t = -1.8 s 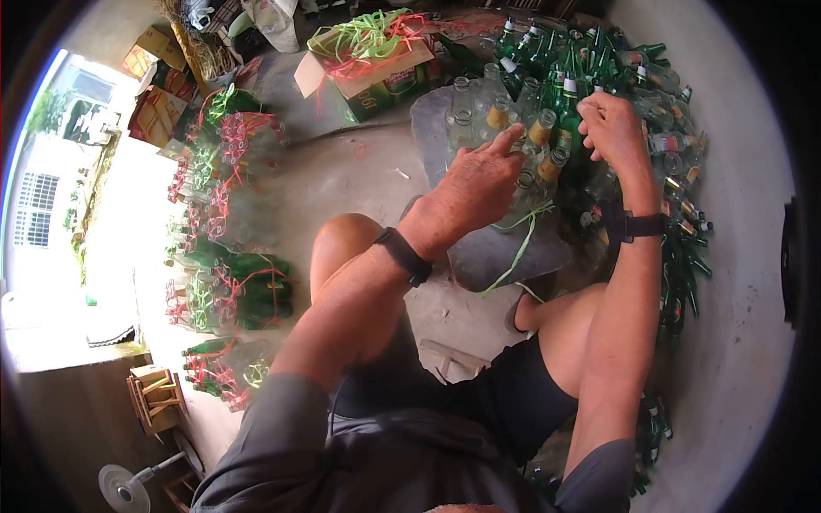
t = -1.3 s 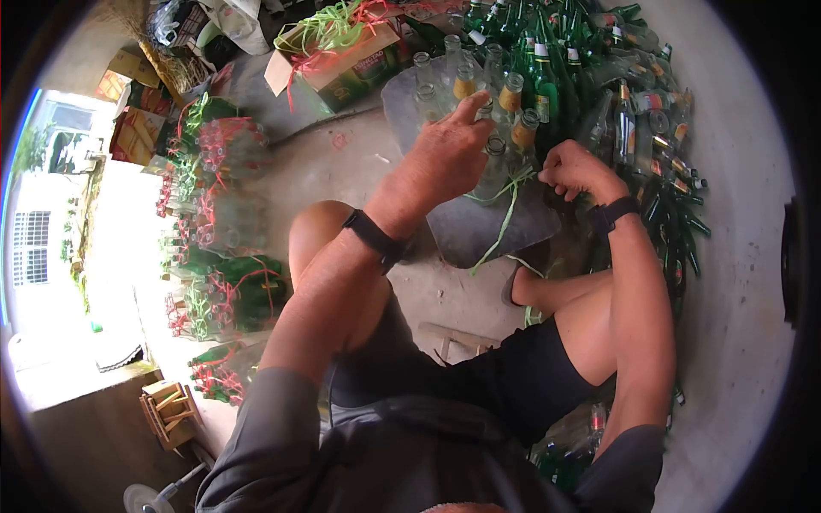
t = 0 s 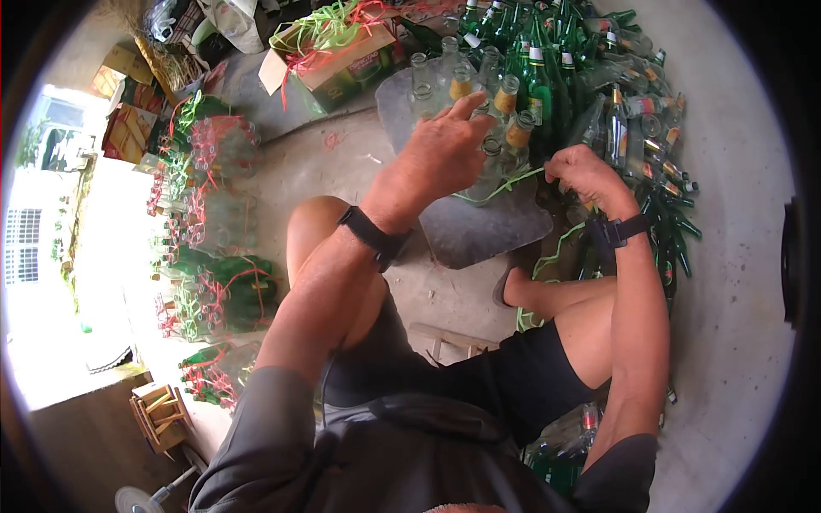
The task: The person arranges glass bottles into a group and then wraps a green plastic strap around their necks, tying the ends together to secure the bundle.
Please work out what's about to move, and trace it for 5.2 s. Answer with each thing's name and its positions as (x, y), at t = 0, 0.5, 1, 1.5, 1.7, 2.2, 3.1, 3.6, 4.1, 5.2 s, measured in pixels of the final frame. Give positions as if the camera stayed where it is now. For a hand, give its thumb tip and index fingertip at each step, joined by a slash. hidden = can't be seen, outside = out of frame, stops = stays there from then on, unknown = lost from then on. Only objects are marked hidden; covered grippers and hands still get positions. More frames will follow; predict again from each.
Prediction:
green plastic strap: (526, 176) (534, 157) (529, 114) (522, 102) (522, 103) (526, 105) (538, 120) (541, 136) (553, 159) (561, 188)
left hand: (478, 153)/(490, 120) (501, 155)/(509, 122) (515, 143)/(510, 126) (522, 133)/(514, 124) (522, 134)/(515, 127) (526, 134)/(513, 124) (526, 131)/(517, 113) (526, 130)/(515, 115) (525, 138)/(515, 115) (522, 185)/(522, 180)
right hand: (547, 167)/(553, 182) (543, 139)/(554, 157) (530, 108)/(542, 117) (529, 102)/(544, 112) (529, 98)/(546, 109) (526, 89)/(539, 104) (541, 114)/(553, 127) (551, 146)/(553, 151) (568, 178)/(577, 184) (610, 212)/(616, 219)

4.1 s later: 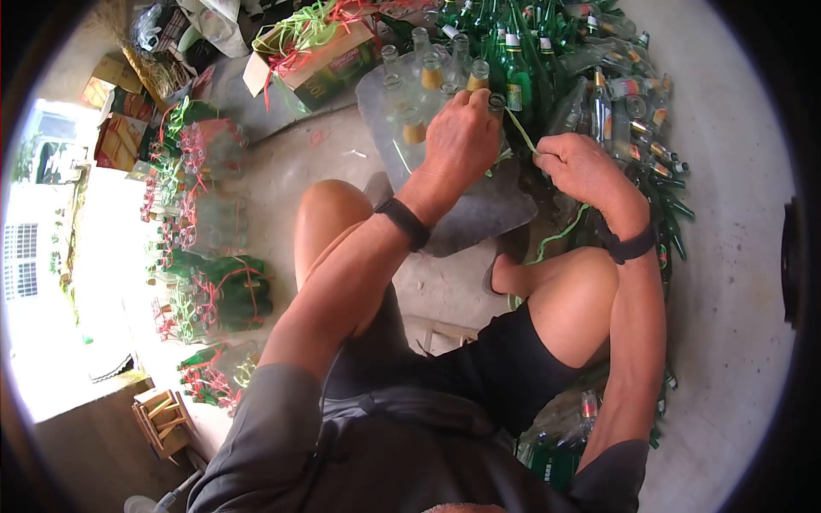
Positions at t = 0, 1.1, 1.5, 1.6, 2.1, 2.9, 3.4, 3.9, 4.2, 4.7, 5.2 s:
green plastic strap: (526, 139) (534, 166) (526, 149) (525, 144) (522, 133) (362, 55) (375, 68) (384, 66) (386, 68) (447, 144) (464, 148)
left hand: (495, 119)/(485, 98) (493, 166)/(494, 161) (463, 150)/(477, 155) (454, 146)/(469, 150) (439, 140)/(454, 147) (413, 140)/(433, 144) (411, 133)/(429, 137) (415, 132)/(433, 137) (427, 134)/(439, 135) (454, 143)/(450, 131) (472, 150)/(453, 133)
right hand: (543, 157)/(553, 163) (586, 187)/(594, 195) (604, 169)/(612, 181) (611, 163)/(619, 176) (633, 132)/(641, 142) (431, 10)/(440, 16) (432, 34)/(447, 39) (453, 35)/(466, 45) (472, 50)/(478, 61) (501, 71)/(498, 71) (511, 119)/(506, 95)

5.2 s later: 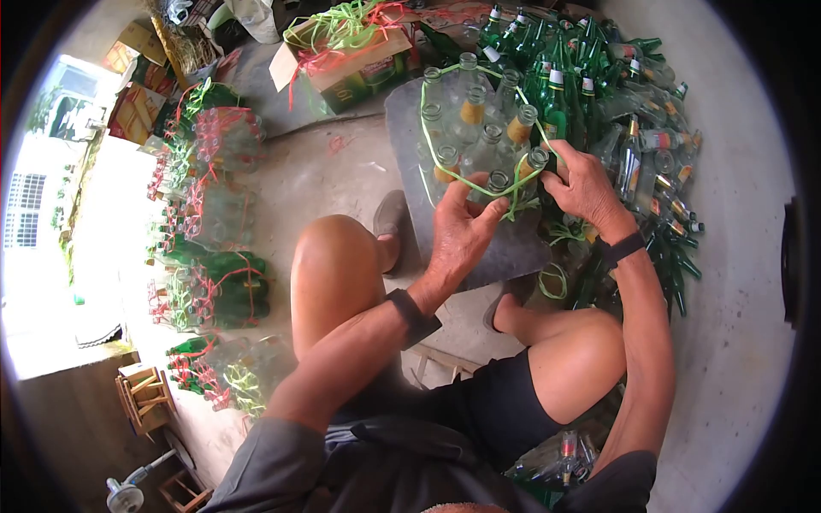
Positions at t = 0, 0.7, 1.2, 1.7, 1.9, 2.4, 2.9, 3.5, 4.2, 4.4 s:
green plastic strap: (494, 194) (505, 188) (505, 185) (507, 182) (508, 182) (515, 179) (518, 181) (518, 181) (498, 187) (497, 188)
left hand: (503, 201)/(486, 178) (499, 204)/(486, 176) (494, 202)/(480, 175) (487, 214)/(472, 188) (513, 230)/(507, 197) (527, 181)/(514, 156) (528, 176)/(524, 160) (528, 178)/(521, 156) (535, 187)/(529, 173) (531, 191)/(528, 184)
right hand: (547, 172)/(547, 145) (532, 182)/(546, 176) (527, 183)/(539, 188) (527, 183)/(539, 189) (527, 182)/(537, 187) (537, 188)/(547, 193) (542, 197)/(553, 203) (547, 209)/(552, 211) (527, 190)/(533, 186) (520, 181)/(526, 178)

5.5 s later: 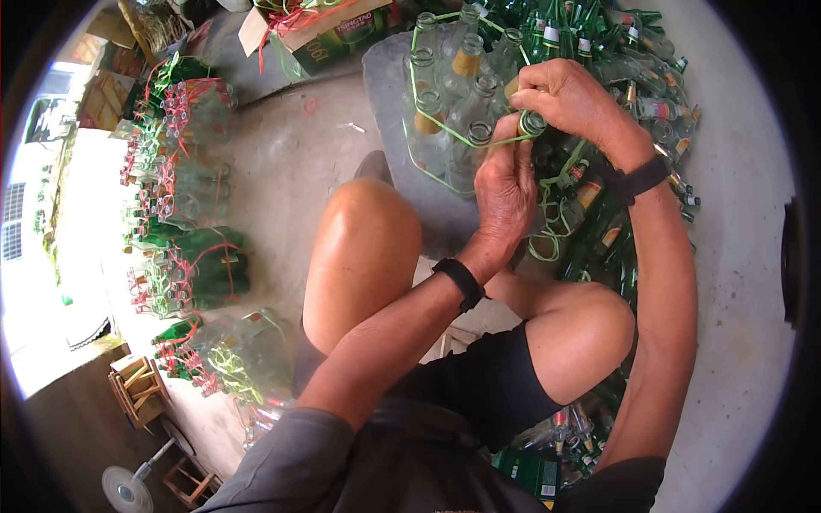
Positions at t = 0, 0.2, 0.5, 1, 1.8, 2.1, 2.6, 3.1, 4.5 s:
green plastic strap: (508, 141) (512, 140) (517, 137) (539, 128) (527, 230) (483, 282) (513, 150) (493, 149) (510, 122)
left hand: (525, 139)/(520, 115) (525, 136)/(520, 112) (524, 138)/(520, 115) (525, 165)/(511, 124) (536, 159)/(544, 163) (528, 159)/(533, 166) (508, 158)/(504, 167) (498, 156)/(492, 174) (501, 151)/(514, 167)
right hand: (519, 101)/(537, 102) (532, 103)/(538, 102) (553, 114)/(558, 113) (564, 155)/(569, 162) (543, 285)/(555, 281) (493, 380)/(491, 354) (538, 135)/(520, 126) (513, 135)/(507, 138) (529, 96)/(530, 89)

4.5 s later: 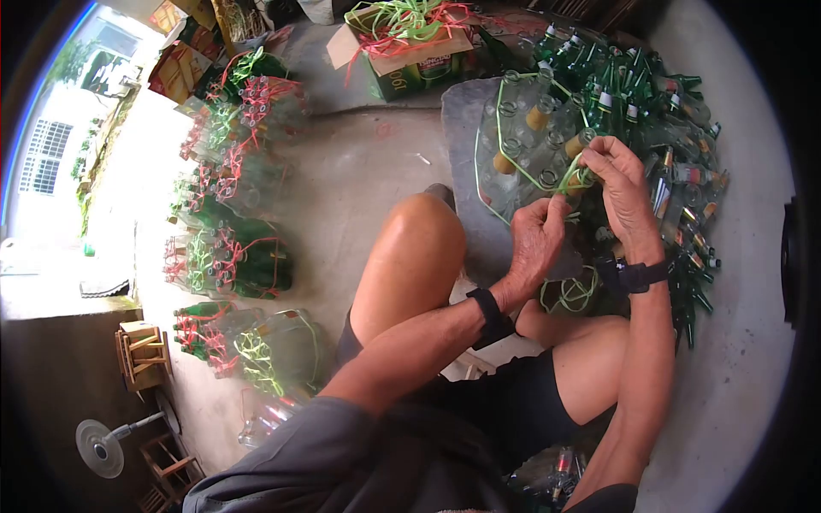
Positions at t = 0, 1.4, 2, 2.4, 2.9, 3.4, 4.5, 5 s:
green plastic strap: (570, 173) (565, 166) (561, 172) (558, 182) stops
right hand: (587, 153)/(588, 148) (578, 148)/(562, 126) (563, 146)/(551, 122) (564, 145)/(547, 127) (558, 146)/(542, 131) (565, 155)/(544, 129) (568, 179)/(560, 130) (567, 177)/(556, 127)

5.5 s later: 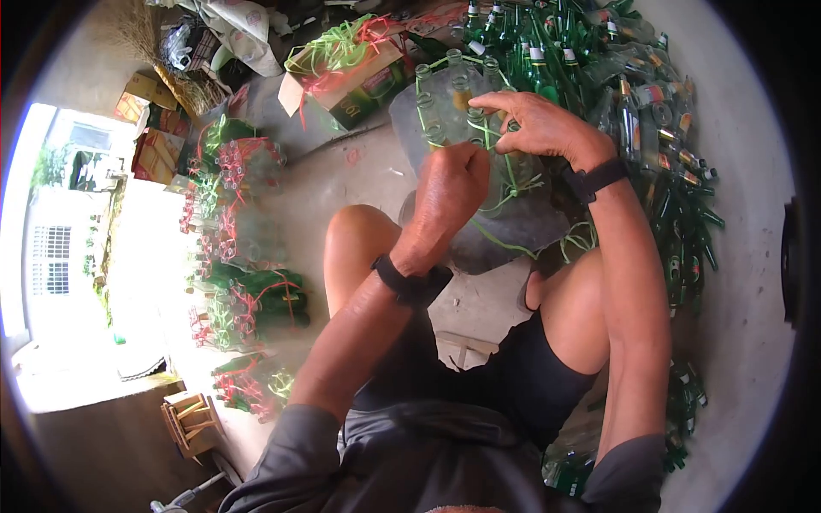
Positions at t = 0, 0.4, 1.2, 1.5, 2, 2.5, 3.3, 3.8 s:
green plastic strap: (489, 136) (485, 135) (487, 136) (484, 132) (464, 152) (460, 145) (453, 148) (458, 143)
left hand: (481, 155)/(476, 160) (468, 126)/(465, 128) (452, 140)/(451, 145) (456, 147)/(456, 145) (454, 159)/(454, 156) (458, 152)/(460, 154) (455, 147)/(457, 161) (453, 148)/(457, 163)
right hand: (505, 144)/(474, 99) (499, 141)/(470, 101) (497, 138)/(474, 102) (497, 138)/(472, 102) (500, 140)/(471, 104) (481, 126)/(461, 127) (492, 141)/(456, 149) (473, 136)/(464, 137)

